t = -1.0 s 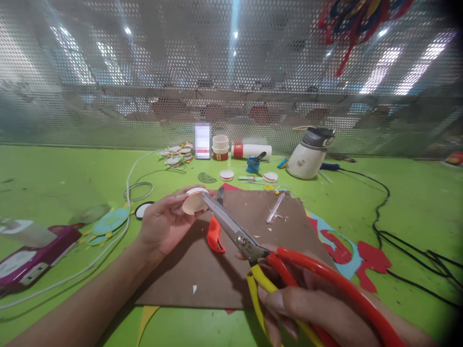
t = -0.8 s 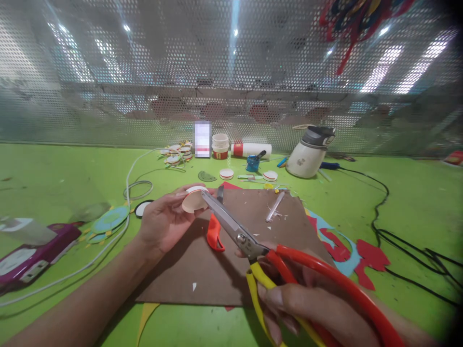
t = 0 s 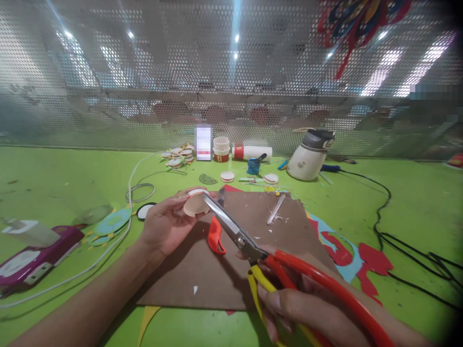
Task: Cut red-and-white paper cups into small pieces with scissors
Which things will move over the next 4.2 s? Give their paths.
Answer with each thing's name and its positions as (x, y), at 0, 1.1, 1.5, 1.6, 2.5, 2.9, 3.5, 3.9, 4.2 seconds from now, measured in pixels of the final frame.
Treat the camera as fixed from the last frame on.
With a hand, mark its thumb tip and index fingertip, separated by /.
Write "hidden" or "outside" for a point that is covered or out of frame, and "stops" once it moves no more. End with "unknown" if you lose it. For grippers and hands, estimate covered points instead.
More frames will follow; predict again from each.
scissors with red and yellow handles: (255, 254) (259, 266) (257, 267) (257, 267) (258, 265) (256, 266) (249, 266) stops
right hand: (258, 303)/(273, 328) (265, 305)/(252, 297) (266, 299)/(250, 299) unknown

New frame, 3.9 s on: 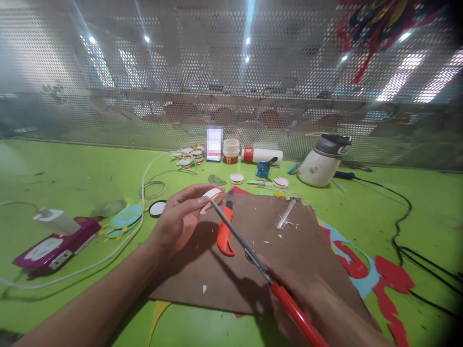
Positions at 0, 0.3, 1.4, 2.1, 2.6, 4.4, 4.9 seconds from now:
right hand: (266, 303)/(238, 271) (264, 301)/(238, 271) (262, 297)/(236, 277) (267, 312)/(233, 271) (271, 307)/(239, 272) unknown

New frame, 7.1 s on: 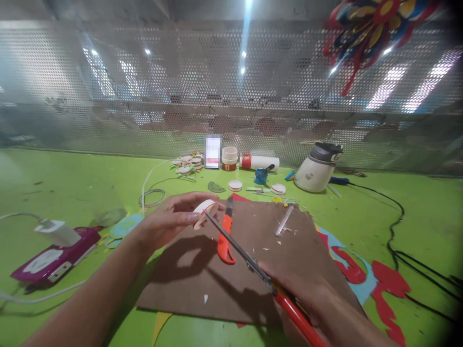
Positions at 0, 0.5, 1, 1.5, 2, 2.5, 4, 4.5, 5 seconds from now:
scissors with red and yellow handles: (263, 276) (263, 275) (267, 266) (265, 257) (265, 256) (266, 256) (269, 260) stops
round red-and-white paper cup bottom: (205, 212) (204, 215) (206, 208) (207, 204) (206, 202) (208, 203) (211, 206) stops
left hand: (204, 215)/(218, 201) (202, 219)/(216, 202) (210, 220)/(216, 193) (214, 221)/(213, 192) (220, 220)/(213, 192) (220, 221)/(215, 193) (223, 220)/(217, 196) stops
right hand: (268, 301)/(235, 273) (271, 296)/(239, 271) (271, 286)/(244, 266) (280, 280)/(256, 248) (280, 286)/(257, 249) (285, 283)/(261, 248) (288, 284)/(263, 249) (290, 285)/(264, 253) (291, 289)/(263, 254)

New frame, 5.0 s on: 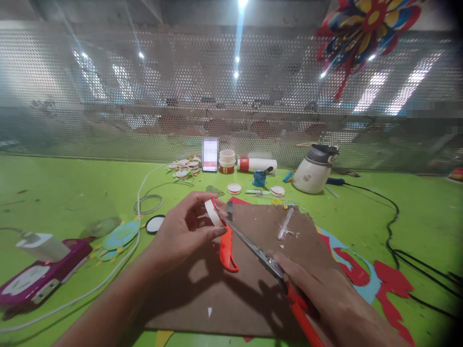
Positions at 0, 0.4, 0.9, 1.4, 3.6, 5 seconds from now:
scissors with red and yellow handles: (276, 268) (275, 266) (276, 267) (277, 268) (283, 296) hidden
round red-and-white paper cup bottom: (214, 213) (215, 213) (215, 212) (215, 212) (202, 226) (202, 228)
left hand: (228, 229)/(220, 203) (227, 227)/(219, 201) (229, 227)/(219, 202) (226, 225)/(220, 198) (202, 209)/(216, 235) (200, 211)/(215, 239)
right hand: (299, 297)/(268, 261) (297, 291)/(265, 258) (296, 292)/(268, 258) (292, 297)/(264, 259) (298, 346)/(258, 308) unknown

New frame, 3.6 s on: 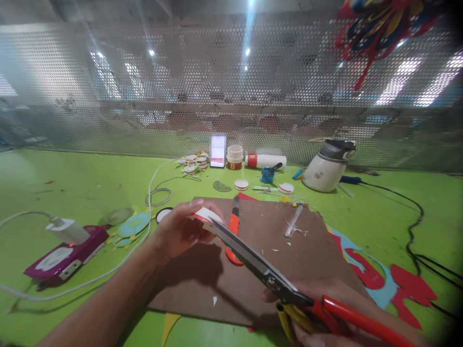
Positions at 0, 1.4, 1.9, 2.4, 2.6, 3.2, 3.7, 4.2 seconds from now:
left hand: (208, 201)/(221, 227) (206, 203)/(221, 232) (210, 203)/(220, 231) (213, 204)/(220, 231) (213, 204)/(219, 229) (214, 202)/(218, 227) (216, 204)/(218, 229) (218, 201)/(213, 221)

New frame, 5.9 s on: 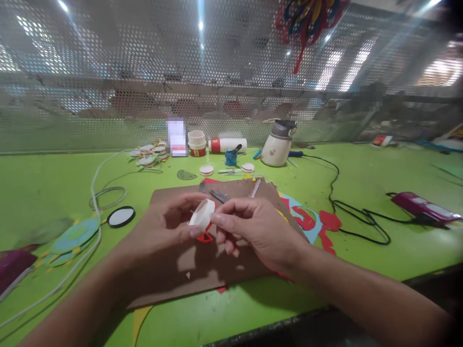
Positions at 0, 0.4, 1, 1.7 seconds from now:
scissors with red and yellow handles: (235, 203) (235, 203) (235, 203) (245, 214)
round red-and-white paper cup bottom: (202, 217) (206, 217) (202, 209) (187, 204)
left hand: (208, 228)/(212, 203) (214, 229)/(218, 206) (207, 218)/(208, 201) (183, 208)/(198, 189)
right hand: (205, 218)/(216, 228) (210, 217)/(220, 227) (218, 219)/(223, 229) (265, 234)/(243, 209)

